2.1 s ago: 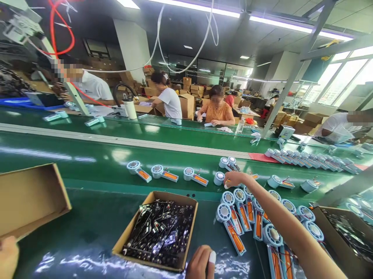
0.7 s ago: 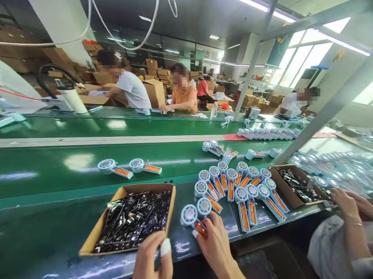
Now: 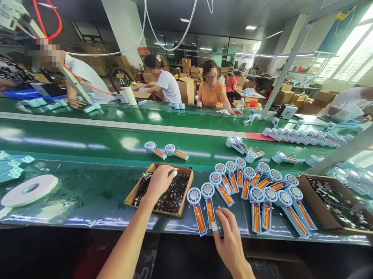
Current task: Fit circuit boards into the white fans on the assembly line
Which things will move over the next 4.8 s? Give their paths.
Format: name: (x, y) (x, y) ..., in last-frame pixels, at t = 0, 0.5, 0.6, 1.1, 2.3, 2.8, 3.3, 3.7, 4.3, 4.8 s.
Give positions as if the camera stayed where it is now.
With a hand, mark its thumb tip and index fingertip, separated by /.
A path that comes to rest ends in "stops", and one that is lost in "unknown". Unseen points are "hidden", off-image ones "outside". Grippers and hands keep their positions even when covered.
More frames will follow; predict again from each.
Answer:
white handheld fan with orange battery: (197, 208) (195, 203) (196, 206) (197, 208) (198, 211) (197, 211) (198, 212) (197, 210) (199, 216) (199, 217)
narrow black circuit board: hidden (181, 216) (183, 227) (192, 225) (184, 225) (187, 229) (188, 227) (193, 221) stops
left hand: (173, 171)/(176, 172) (183, 219)/(186, 212) (186, 222)/(190, 214) (197, 219)/(196, 214) (192, 220)/(193, 220) (193, 222)/(196, 228) (190, 223)/(197, 227) (189, 229)/(195, 222) (191, 224)/(200, 220) (190, 225)/(199, 216)
right hand: (218, 224)/(214, 212) (200, 210)/(193, 209) (203, 211)/(194, 208) (209, 210)/(201, 207) (200, 218)/(193, 220) (202, 217)/(195, 218) (202, 218)/(195, 220) (200, 219)/(195, 223) (199, 223)/(197, 222) (214, 216)/(208, 210)

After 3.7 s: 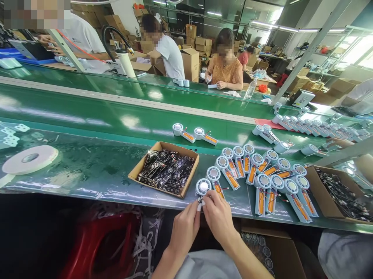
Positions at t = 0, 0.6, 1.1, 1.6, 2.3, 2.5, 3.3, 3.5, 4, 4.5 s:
left hand: (196, 208)/(202, 202) (198, 204)/(206, 201) (197, 205)/(205, 197) (191, 204)/(199, 201) (196, 201)/(200, 197) (196, 199)/(202, 194) (193, 205)/(196, 199) (194, 204)/(198, 199) (196, 202)/(201, 203) (195, 203)/(197, 196)
right hand: (207, 200)/(201, 203) (206, 203)/(204, 203) (222, 199)/(216, 193) (213, 202)/(205, 201) (215, 200)/(209, 199) (215, 205)/(207, 204) (206, 197)/(200, 198) (207, 197)/(200, 196) (205, 201)/(197, 202) (206, 195)/(201, 197)

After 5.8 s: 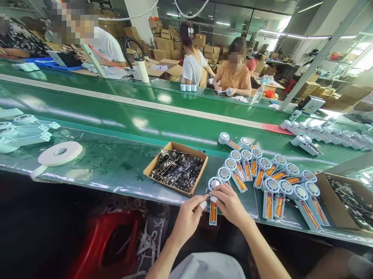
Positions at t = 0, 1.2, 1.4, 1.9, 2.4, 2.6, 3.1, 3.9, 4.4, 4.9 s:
narrow black circuit board: (206, 198) (206, 195) (201, 202) (202, 205) (203, 202) (201, 204) (226, 216) (228, 204) (215, 223) (220, 221)
left hand: (202, 203)/(210, 198) (198, 206)/(209, 195) (200, 203)/(203, 192) (199, 207)/(208, 200) (201, 205)/(210, 201) (204, 203)/(211, 200) (215, 203)/(211, 198) (211, 201)/(208, 194) (211, 202)/(212, 202) (216, 206)/(215, 199)
right hand: (214, 195)/(208, 195) (212, 199)/(209, 200) (212, 199)/(209, 199) (214, 199)/(208, 200) (211, 199)/(206, 200) (210, 196)/(206, 198) (216, 200)/(214, 201) (225, 206)/(223, 196) (208, 220)/(214, 237) (218, 209)/(218, 219)

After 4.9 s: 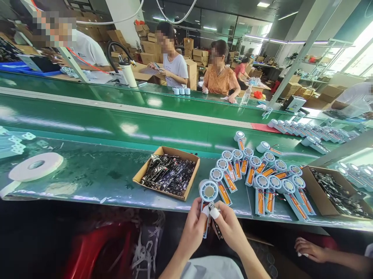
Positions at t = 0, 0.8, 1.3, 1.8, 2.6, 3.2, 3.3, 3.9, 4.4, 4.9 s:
white handheld fan with orange battery: (207, 203) (202, 203) (205, 203) (210, 201) (213, 191) (204, 183) stops
narrow black circuit board: (214, 221) (207, 216) (211, 218) (221, 209) (216, 205) (204, 195) stops
narrow black circuit board: hidden hidden hidden hidden hidden hidden hidden (157, 182) (148, 187) (174, 192)
left hand: (209, 206)/(209, 200) (204, 200)/(205, 195) (204, 199)/(206, 195) (204, 198)/(207, 193) (199, 198)/(203, 195) (184, 197)/(188, 190) (185, 195)/(189, 191) (160, 184)/(161, 175) (150, 190)/(154, 185) (191, 191)/(194, 185)
right hand: (211, 209)/(212, 219) (217, 223)/(210, 203) (219, 220)/(210, 201) (220, 214)/(215, 194) (216, 214)/(219, 192) (206, 198)/(207, 181) (207, 199)/(208, 181) (207, 200)/(209, 182) (209, 203)/(212, 184) (226, 190)/(221, 184)

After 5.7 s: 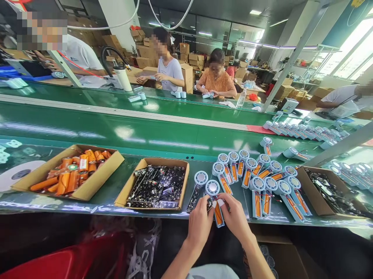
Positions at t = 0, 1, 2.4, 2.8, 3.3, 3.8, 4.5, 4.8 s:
white handheld fan with orange battery: (215, 200) (214, 203) (213, 205) (214, 205) (214, 207) (211, 206) (211, 203) (211, 201)
narrow black circuit board: (209, 205) (199, 208) (203, 213) (208, 213) (208, 212) (204, 209) stops
left hand: (210, 205)/(212, 198) (210, 204)/(208, 209) (207, 211)/(208, 220) (203, 215)/(210, 218) (204, 215)/(210, 222) (199, 216)/(207, 211) (199, 214)/(205, 214) (201, 212)/(205, 217)
right hand: (222, 201)/(216, 200) (213, 208)/(206, 206) (217, 209)/(210, 208) (217, 208)/(210, 209) (214, 209)/(207, 211) (224, 201)/(221, 201) (211, 211)/(204, 207) (210, 213)/(201, 214)

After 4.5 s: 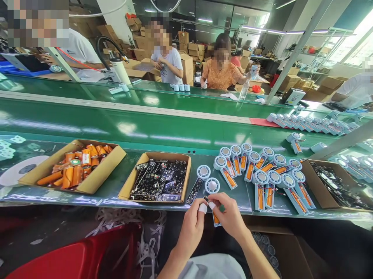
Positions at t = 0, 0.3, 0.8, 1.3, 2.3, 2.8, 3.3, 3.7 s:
narrow black circuit board: (206, 201) (206, 201) (202, 206) (202, 208) (201, 203) (204, 207) (201, 207) (203, 203)
left hand: (201, 207)/(208, 206) (204, 205)/(208, 210) (204, 207)/(206, 200) (201, 210)/(208, 200) (206, 200)/(208, 196) (210, 203)/(210, 201) unknown
right hand: (214, 204)/(207, 200) (213, 206)/(204, 207) (213, 200)/(208, 203) (215, 199)/(212, 206) (215, 200)/(209, 197) (204, 206)/(209, 211) (207, 198)/(209, 213) (225, 201)/(223, 198)

